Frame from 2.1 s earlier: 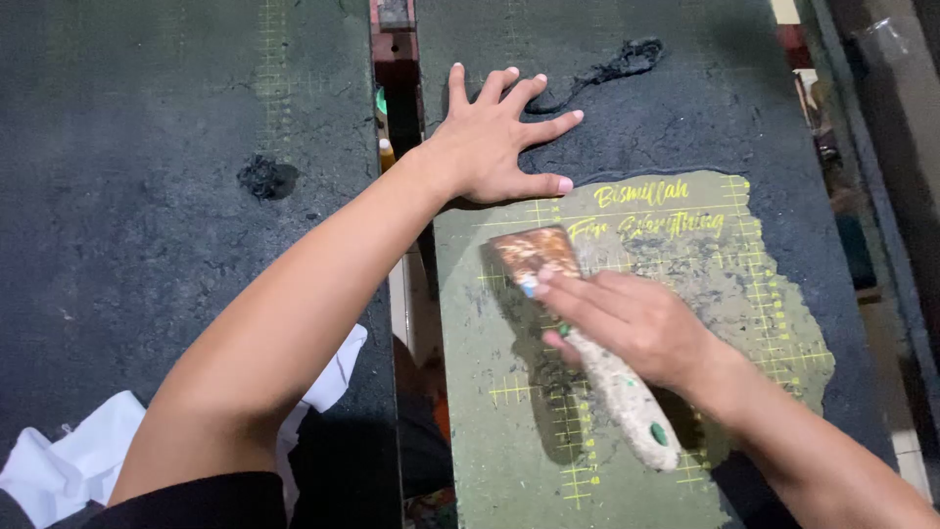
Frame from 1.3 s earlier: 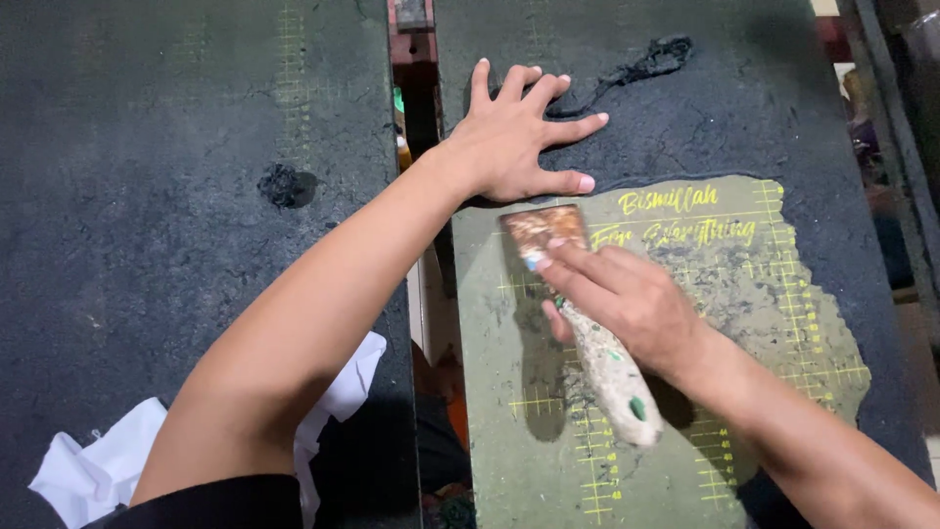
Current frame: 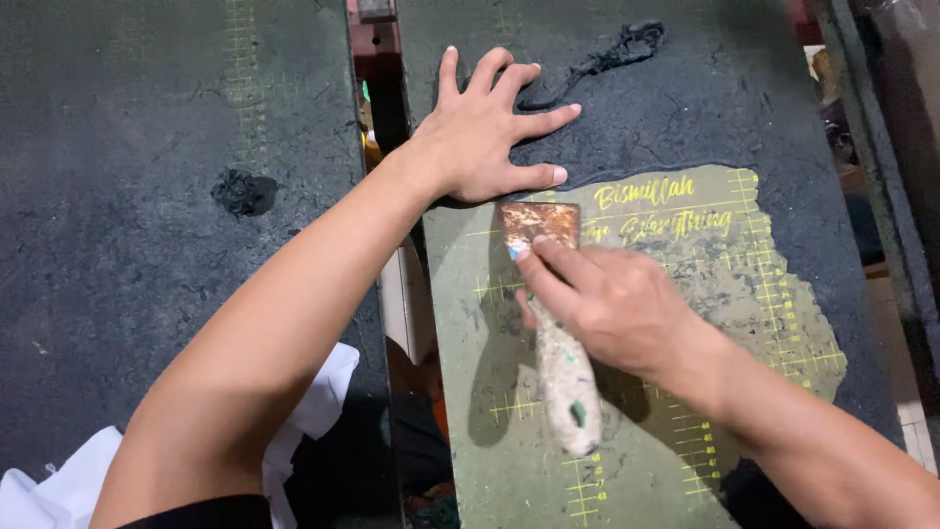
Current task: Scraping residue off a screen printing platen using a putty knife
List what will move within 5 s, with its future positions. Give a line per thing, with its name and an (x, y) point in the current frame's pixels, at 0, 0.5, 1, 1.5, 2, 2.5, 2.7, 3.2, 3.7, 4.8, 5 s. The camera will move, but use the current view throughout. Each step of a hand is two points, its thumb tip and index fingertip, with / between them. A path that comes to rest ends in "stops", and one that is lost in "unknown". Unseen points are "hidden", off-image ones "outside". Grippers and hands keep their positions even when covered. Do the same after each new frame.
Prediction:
rusty putty knife with white handle: (557, 326) (588, 319) (631, 304) (642, 320) (673, 313) (648, 359) (624, 342) (625, 325) (646, 304) (568, 345) (567, 320)
left hand: (564, 178)/(577, 113) (564, 173)/(575, 109) (561, 171)/(575, 113) (562, 172)/(575, 112) (584, 176)/(572, 74) (574, 186)/(575, 86) (574, 179)/(578, 85) (575, 172)/(580, 83) (571, 170)/(576, 80) (520, 196)/(526, 106) (519, 191)/(526, 107)
right hand: (522, 294)/(525, 255) (547, 289)/(552, 256) (599, 288)/(584, 243) (598, 295)/(591, 249) (637, 282)/(660, 268) (607, 324)/(606, 291) (582, 331)/(565, 292) (578, 308)/(571, 265) (602, 290)/(600, 242) (518, 315)/(521, 279) (553, 287)/(524, 262)

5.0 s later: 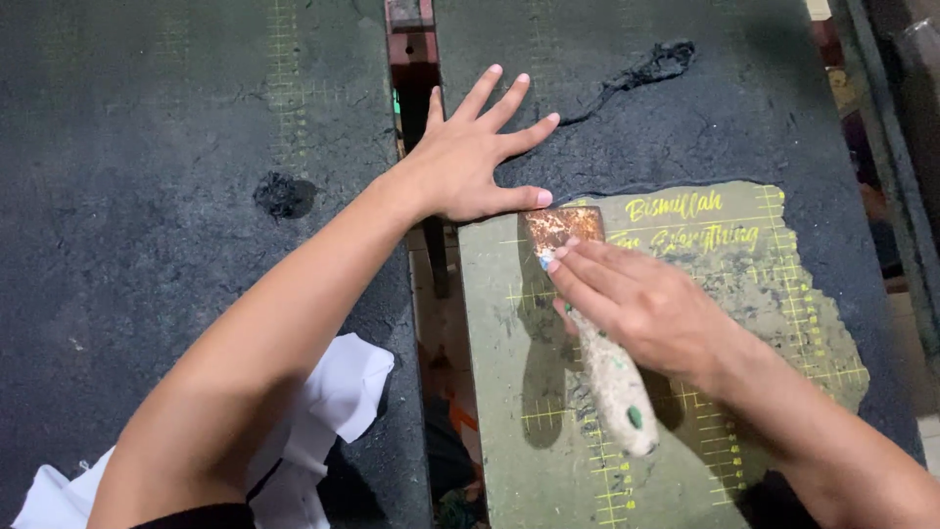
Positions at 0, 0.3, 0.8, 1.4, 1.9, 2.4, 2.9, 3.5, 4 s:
rusty putty knife with white handle: (598, 329) (606, 326) (624, 317) (620, 307) (552, 346) (533, 323) (533, 334) (531, 336) (528, 327)
left hand: (550, 200)/(557, 118) (549, 196)/(557, 117) (544, 191)/(556, 117) (532, 159)/(537, 96) (491, 210)/(512, 136) (488, 191)/(512, 138) (484, 162)/(509, 137) (471, 272)/(479, 239) (470, 261)/(468, 238)
right hand: (583, 295)/(556, 271) (596, 290)/(566, 263) (584, 298)/(579, 256) (573, 279)/(569, 256) (519, 315)/(504, 284) (504, 302)/(482, 264) (509, 299)/(490, 264) (499, 298)/(486, 282) (480, 300)/(483, 281)

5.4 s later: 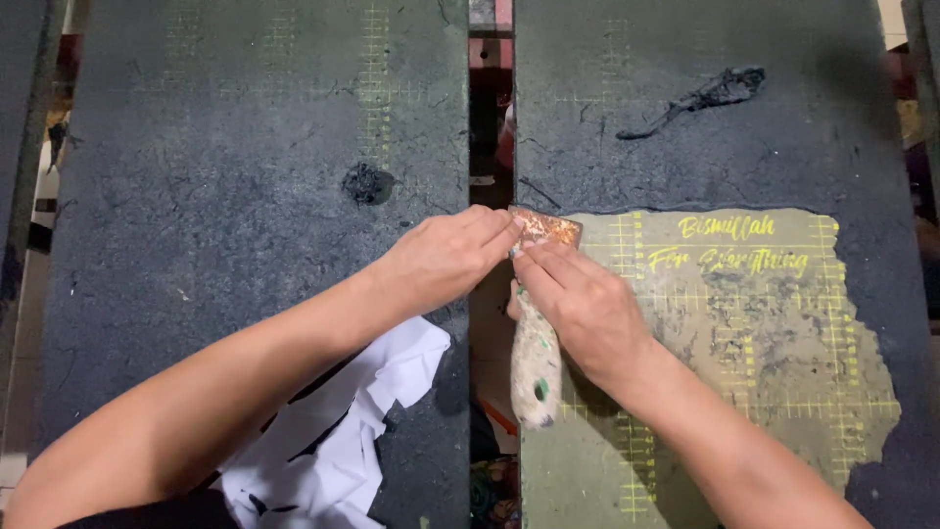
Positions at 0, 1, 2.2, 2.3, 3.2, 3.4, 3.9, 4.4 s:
rusty putty knife with white handle: (536, 314) (556, 310) (598, 315) (597, 312) (627, 323) (631, 318) (643, 278) (638, 288)
left hand: (511, 250)/(514, 230) (531, 245)/(530, 225) (546, 248)/(551, 232) (547, 243)/(550, 229) (586, 278)/(582, 241) (583, 262)/(577, 243) (584, 233)/(569, 225) (595, 240)/(580, 230)
right hand: (526, 280)/(516, 258) (541, 279)/(533, 258) (567, 315)/(567, 262) (560, 316)/(559, 260) (593, 317)/(599, 266) (596, 300)/(599, 260) (599, 272)/(604, 236) (626, 281)/(614, 255)

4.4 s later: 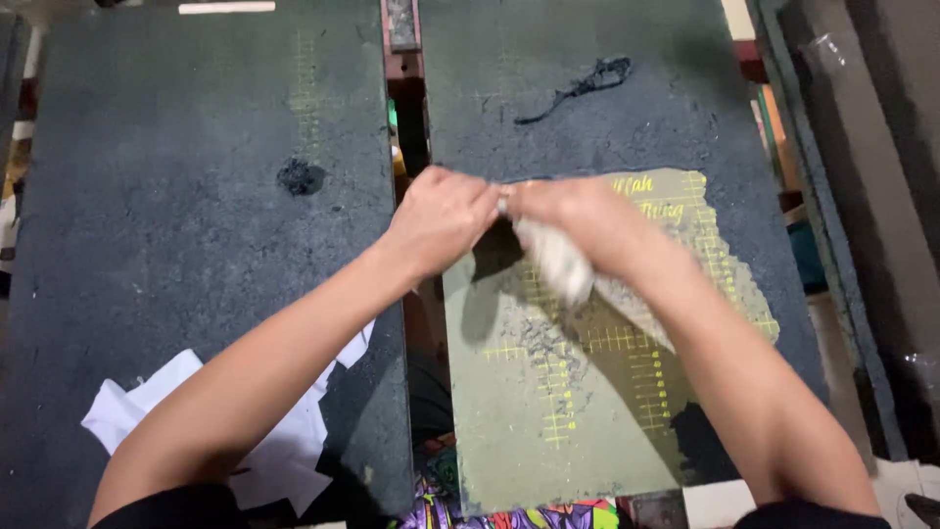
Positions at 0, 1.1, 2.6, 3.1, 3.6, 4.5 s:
rusty putty knife with white handle: (540, 241) (578, 263) (609, 333) (623, 260) (622, 270) (625, 252)
left hand: (500, 204)/(490, 199) (533, 209)/(538, 192) (589, 202)/(593, 124) (597, 168)/(602, 117) (616, 174)/(611, 110) (607, 162)/(605, 121)
right hand: (526, 233)/(514, 213) (542, 258)/(548, 220) (569, 366)/(586, 347) (589, 279)/(601, 249) (590, 275)/(602, 249) (610, 256)/(602, 231)

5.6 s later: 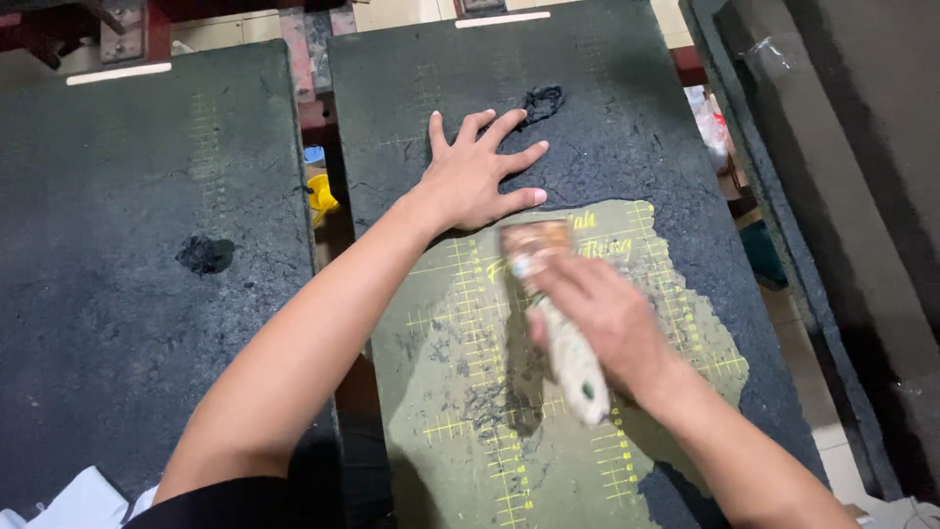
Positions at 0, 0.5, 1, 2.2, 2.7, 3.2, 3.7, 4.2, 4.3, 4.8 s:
rusty putty knife with white handle: (558, 319) (599, 301) (643, 317) (649, 317) (634, 318) (671, 286) (758, 265) (705, 321) (699, 326) (683, 328)
long stringy strip of black residue: (536, 107) (536, 107) (536, 107) (526, 118) (487, 34) (516, 134) stops
left hand: (542, 197)/(538, 154) (537, 196)/(535, 156) (613, 198)/(599, 101) (510, 119)/(520, 114) (520, 66)/(590, 15) (587, 188)/(610, 120) (596, 222)/(626, 196) (606, 217)/(630, 191) (611, 212)/(632, 157) (631, 208)/(633, 150)
right hand: (522, 321)/(535, 280) (566, 289)/(577, 266) (597, 362)/(609, 268) (605, 326)/(622, 288) (591, 324)/(607, 288) (636, 287)/(656, 260) (794, 257)/(791, 236) (723, 363)/(703, 298) (692, 355)/(694, 304) (678, 348)/(689, 304)

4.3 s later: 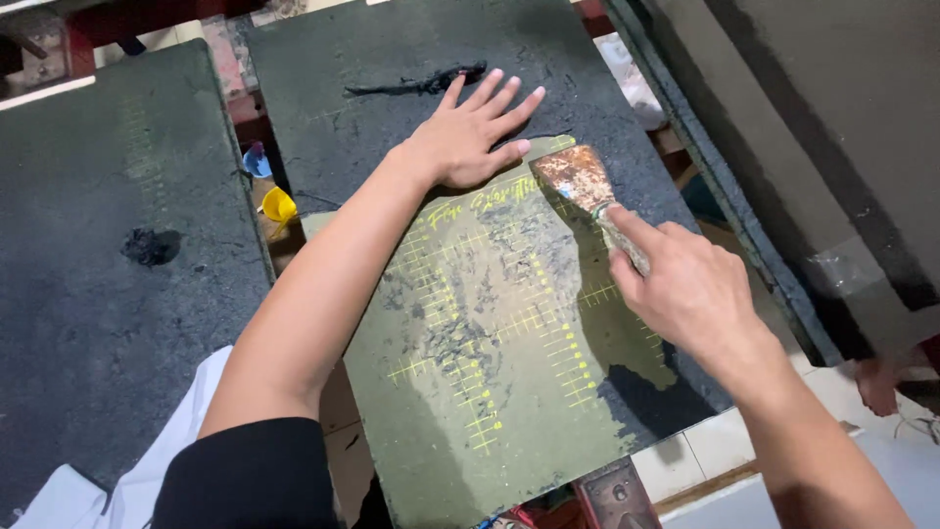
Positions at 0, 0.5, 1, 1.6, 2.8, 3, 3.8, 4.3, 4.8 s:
rusty putty knife with white handle: (620, 228) (608, 234) (588, 217) (588, 216) (582, 200) (584, 201) (584, 195) (595, 201) (586, 239)
left hand: (529, 144)/(541, 92) (551, 142)/(546, 91) (572, 135)/(550, 67) (569, 120)/(558, 74) (566, 117)/(559, 74) (564, 112)/(558, 70) (565, 112)/(560, 73) (554, 85)/(551, 70) (530, 142)/(527, 93)
right hand: (617, 253)/(614, 210) (604, 251)/(611, 213) (586, 242)/(586, 205) (582, 233)/(591, 209) (580, 220)/(585, 193) (574, 226)/(589, 198) (581, 221)/(590, 187) (597, 214)/(592, 183) (592, 262)/(587, 222)

